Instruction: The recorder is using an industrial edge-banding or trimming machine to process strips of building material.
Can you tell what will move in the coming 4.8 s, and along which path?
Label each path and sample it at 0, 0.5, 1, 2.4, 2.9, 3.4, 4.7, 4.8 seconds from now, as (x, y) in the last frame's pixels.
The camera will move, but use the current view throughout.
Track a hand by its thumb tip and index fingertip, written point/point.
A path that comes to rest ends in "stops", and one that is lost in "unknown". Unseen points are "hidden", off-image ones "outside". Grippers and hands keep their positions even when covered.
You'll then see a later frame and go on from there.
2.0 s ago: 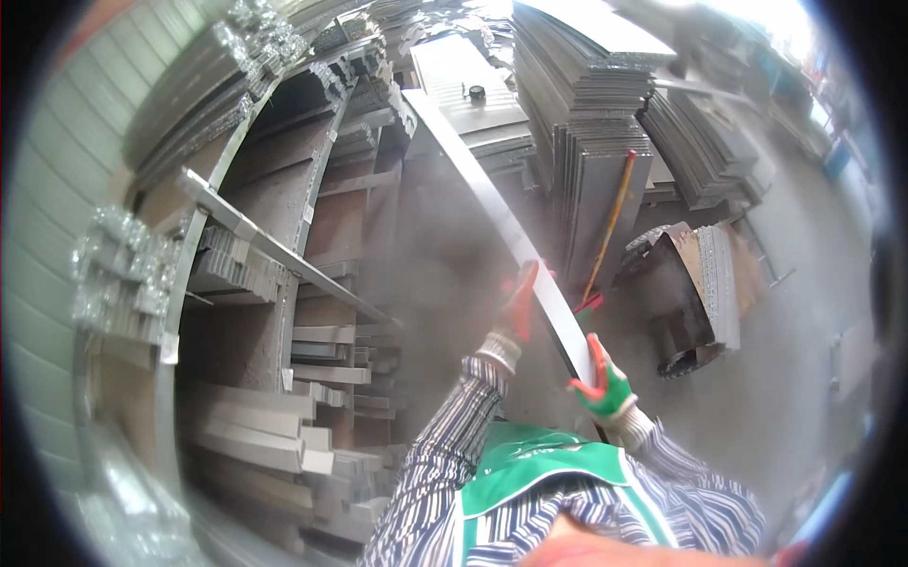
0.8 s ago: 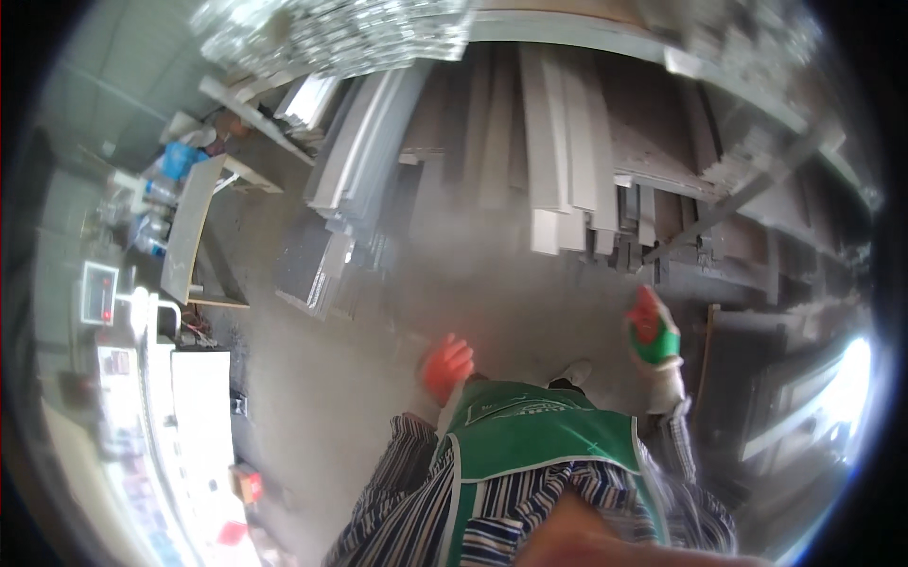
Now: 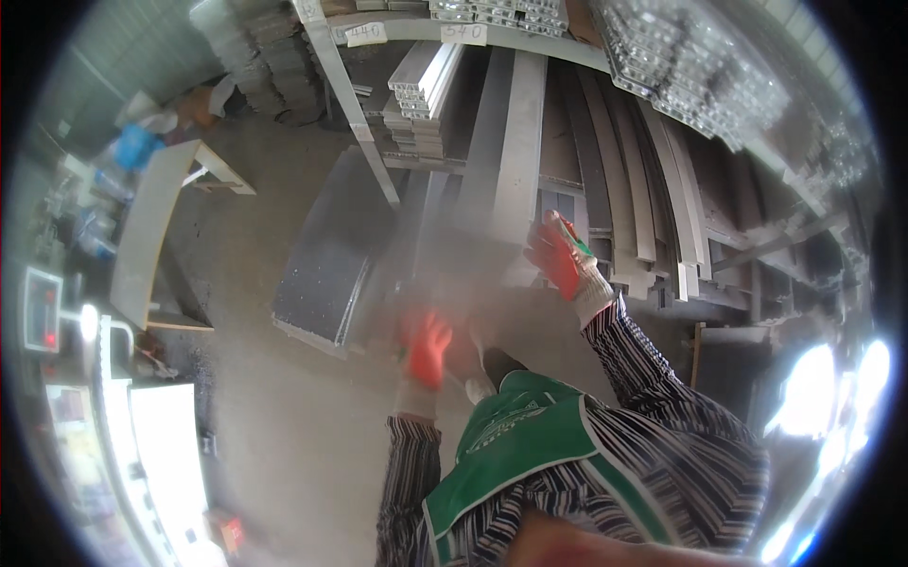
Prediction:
stack of long gray board strips: (508, 149) (508, 149) (518, 157) (583, 165) (540, 202) (554, 249) (540, 279) (527, 283)
left hand: (419, 319)/(422, 305) (436, 225)/(455, 225) (475, 220)/(485, 213) (516, 163)/(505, 169) (512, 235)/(510, 229) (535, 282)/(528, 264) (556, 342)/(515, 302) (546, 342)/(504, 306)
right hand: (550, 219)/(544, 217) (540, 199)/(519, 202) (534, 229)/(514, 237) (582, 198)/(539, 198) (533, 260)/(512, 244) (550, 222)/(521, 211) (534, 274)/(505, 276) (524, 273)/(494, 276)

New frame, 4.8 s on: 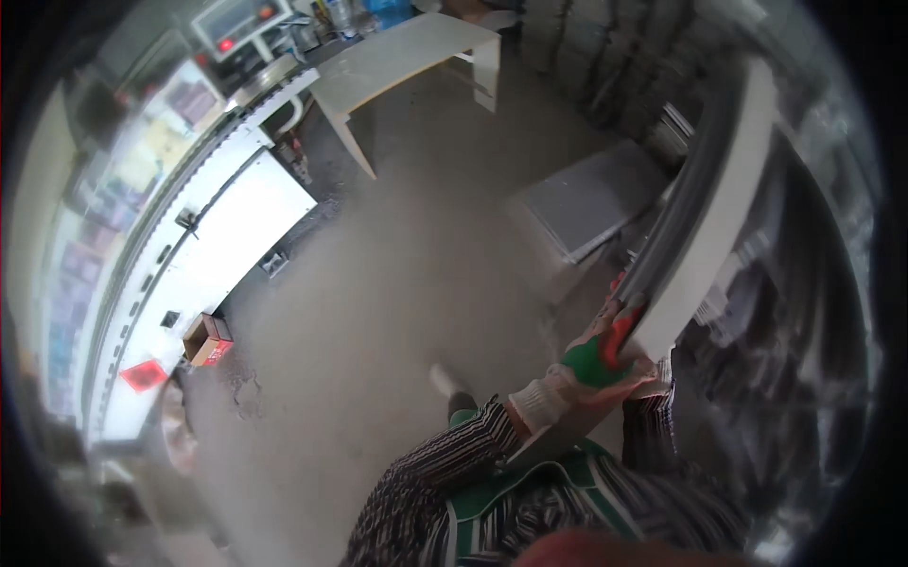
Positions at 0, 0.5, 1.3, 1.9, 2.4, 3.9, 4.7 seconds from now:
stack of long gray board strips: (678, 291) (573, 275) (494, 101) (470, 78) (456, 74) (477, 71) (477, 71)
long beige board strip: hidden hidden hidden hidden hidden (424, 73) (446, 44)
left hand: (646, 372)/(634, 308) (587, 337)/(573, 289) (479, 99)/(485, 105) (458, 90)/(471, 97) (461, 86)/(459, 102) (396, 108)/(400, 113) (454, 79)/(457, 76)
right hand: (662, 303)/(634, 287) (591, 291)/(567, 281) (500, 81)/(493, 85) (481, 57)/(503, 59) (472, 63)/(489, 53) (433, 94)/(446, 74) (498, 70)/(502, 55)

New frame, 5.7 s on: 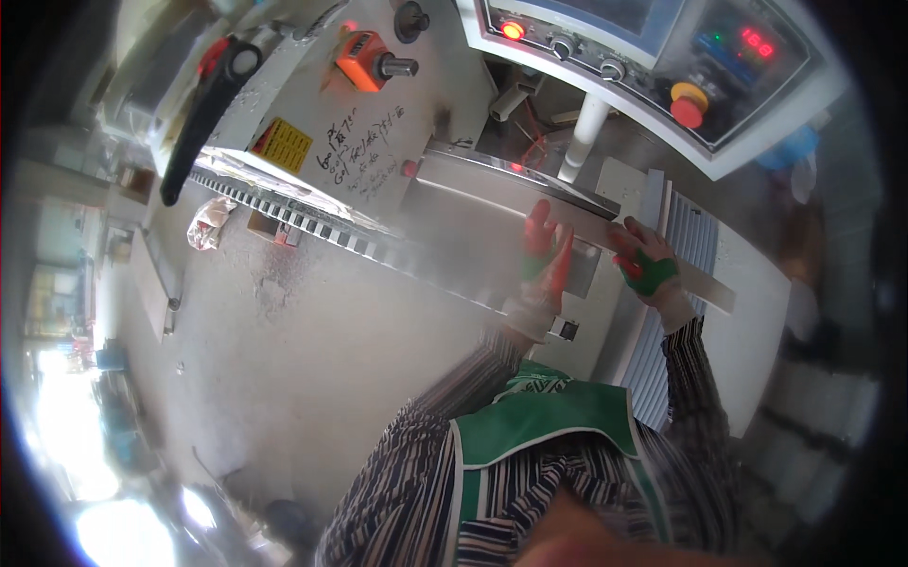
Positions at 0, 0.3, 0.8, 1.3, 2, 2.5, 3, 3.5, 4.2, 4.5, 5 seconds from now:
long beige board strip: (585, 227) (580, 222) (549, 206) (501, 191) (446, 170) (503, 195) (477, 177) (483, 181) hidden hidden hidden
long gray board strip: (629, 298) (629, 298) (629, 298) (629, 298) (629, 298) (629, 298) (629, 298) (629, 298) (615, 321) (614, 344) (640, 331)
left hand: (565, 233)/(543, 206) (560, 235)/(540, 211) (513, 212)/(493, 192) (525, 218)/(509, 197) (469, 197)/(463, 179) (485, 191)/(484, 183) (482, 316)/(496, 309) (527, 375)/(533, 367) (546, 369)/(551, 359) (604, 349)/(609, 347) (647, 340)/(645, 351)
right hand: (620, 263)/(616, 229) (620, 262)/(616, 234) (583, 248)/(577, 228) (535, 223)/(529, 206) (587, 248)/(590, 233) (549, 222)/(544, 211) (511, 206)/(507, 190) (619, 298)/(635, 289) (599, 345)/(614, 329) (594, 421)/(619, 393) (624, 471)/(652, 439)

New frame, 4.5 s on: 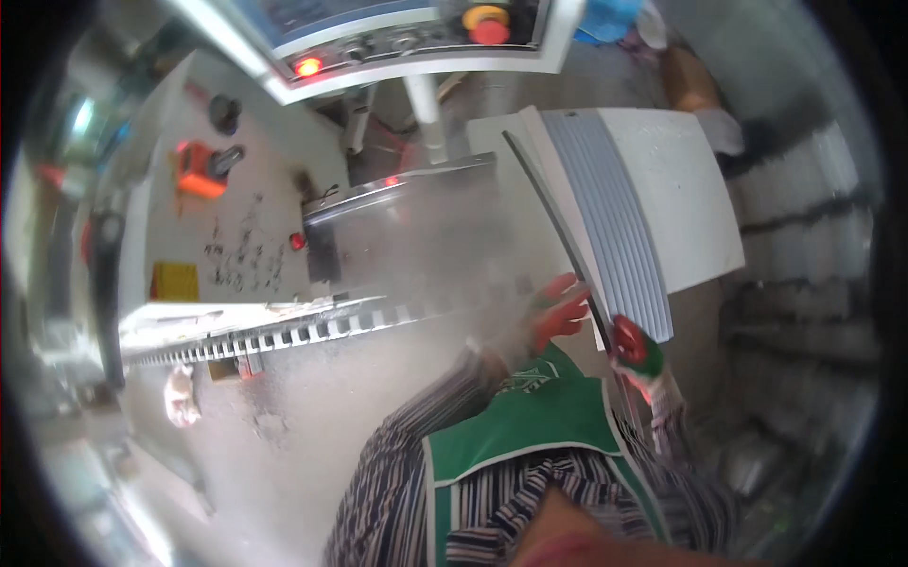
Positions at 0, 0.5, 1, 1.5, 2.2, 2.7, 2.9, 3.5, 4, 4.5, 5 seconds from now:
long gray board strip: (585, 281) (597, 255) (529, 225) (478, 211) (445, 190) (437, 190) (440, 189) (435, 195) (451, 199) (482, 198) (434, 208)
left hand: (576, 293)/(580, 287) (610, 258)/(615, 268) (542, 240)/(552, 235) (447, 253)/(422, 242) (461, 216)/(470, 203) (451, 221)/(461, 206) (464, 219)/(471, 205) (460, 223)/(471, 204) (448, 236)/(452, 207) (487, 216)/(455, 210) (418, 229)/(398, 223)
right hand: (613, 359)/(618, 319) (671, 382)/(677, 338) (660, 275)/(638, 248) (586, 219)/(563, 201) (579, 173)/(577, 166) (575, 175)/(565, 162) (575, 174)/(563, 161) (571, 181)/(560, 166) (581, 191)/(561, 177) (585, 198)/(565, 186) (535, 207)/(516, 198)

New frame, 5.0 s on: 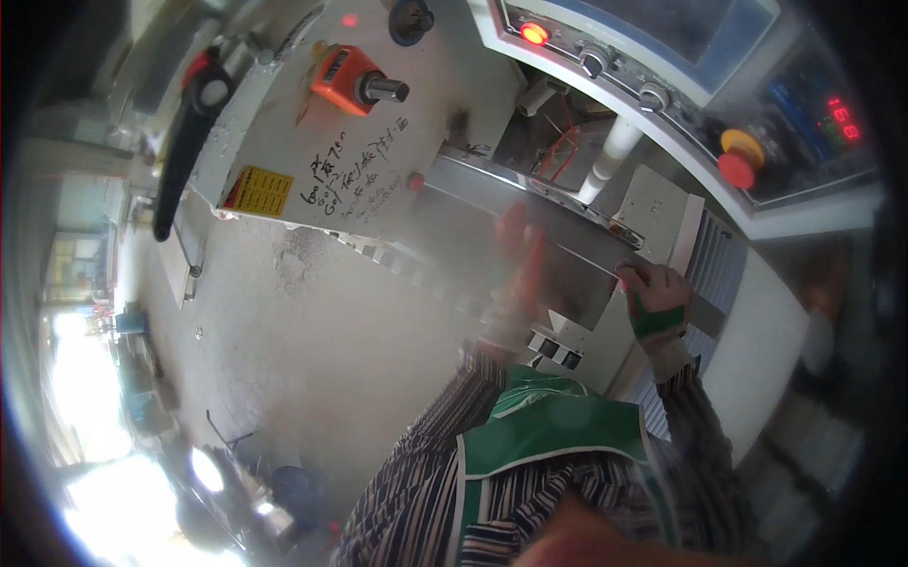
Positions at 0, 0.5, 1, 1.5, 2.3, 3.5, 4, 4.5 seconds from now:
long gray board strip: (553, 223) (479, 187) (506, 174) (512, 175) (513, 169) hidden hidden hidden
long beige board strip: (663, 313) (663, 313) (663, 313) (663, 313) (663, 313) (663, 313) (642, 340) (642, 367)
left hand: (528, 235)/(514, 211) (529, 220)/(506, 195) (519, 189)/(502, 176) (523, 190)/(520, 181) (475, 324)/(486, 296) (576, 386)/(585, 365) (562, 391)/(574, 364) (630, 354)/(644, 343)
right hand: (632, 286)/(623, 268) (573, 253)/(559, 222) (623, 252)/(620, 229) (596, 235)/(595, 213) (542, 204)/(534, 180) (639, 342)/(658, 335) (634, 349)/(645, 337) (640, 441)/(655, 419)

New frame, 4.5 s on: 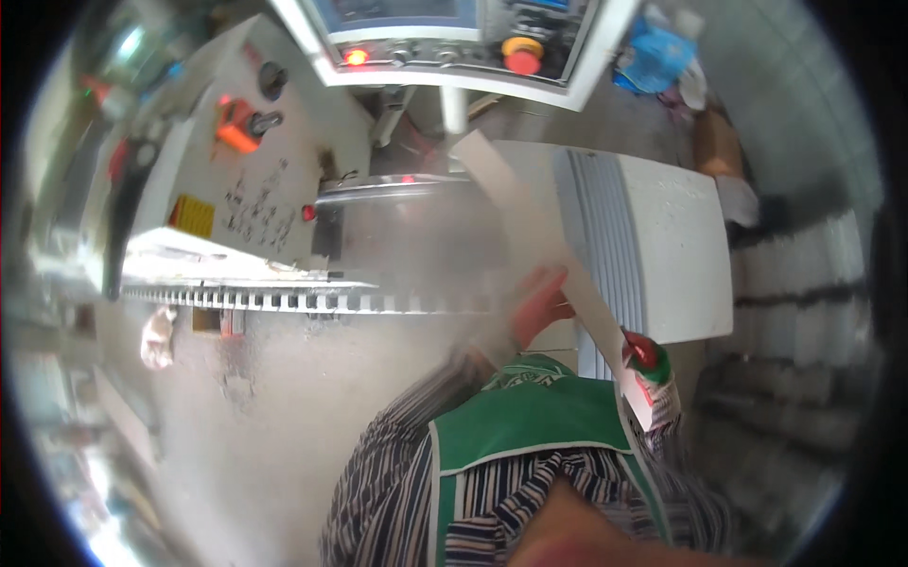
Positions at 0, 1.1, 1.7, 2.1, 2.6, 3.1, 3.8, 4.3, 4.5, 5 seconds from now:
long beige board strip: (570, 276) (451, 202) (477, 211) (467, 214) (465, 213) (471, 212) (476, 215) (416, 216) (400, 211) (361, 210)
left hand: (555, 275)/(565, 265) (474, 221)/(446, 213) (464, 219)/(443, 213) (451, 232)/(434, 219) (473, 224)/(447, 211) (468, 223)/(442, 212) (458, 222)/(437, 217) (401, 232)/(382, 214) (416, 227)/(390, 212) (392, 223)/(390, 212)
right hand: (625, 357)/(625, 331) (565, 226)/(554, 200) (561, 229)/(546, 205) (544, 230)/(529, 205) (561, 226)/(550, 203) (561, 233)/(547, 213) (553, 232)/(538, 215) (493, 231)/(481, 218) (475, 226)/(462, 214) (510, 229)/(499, 214)

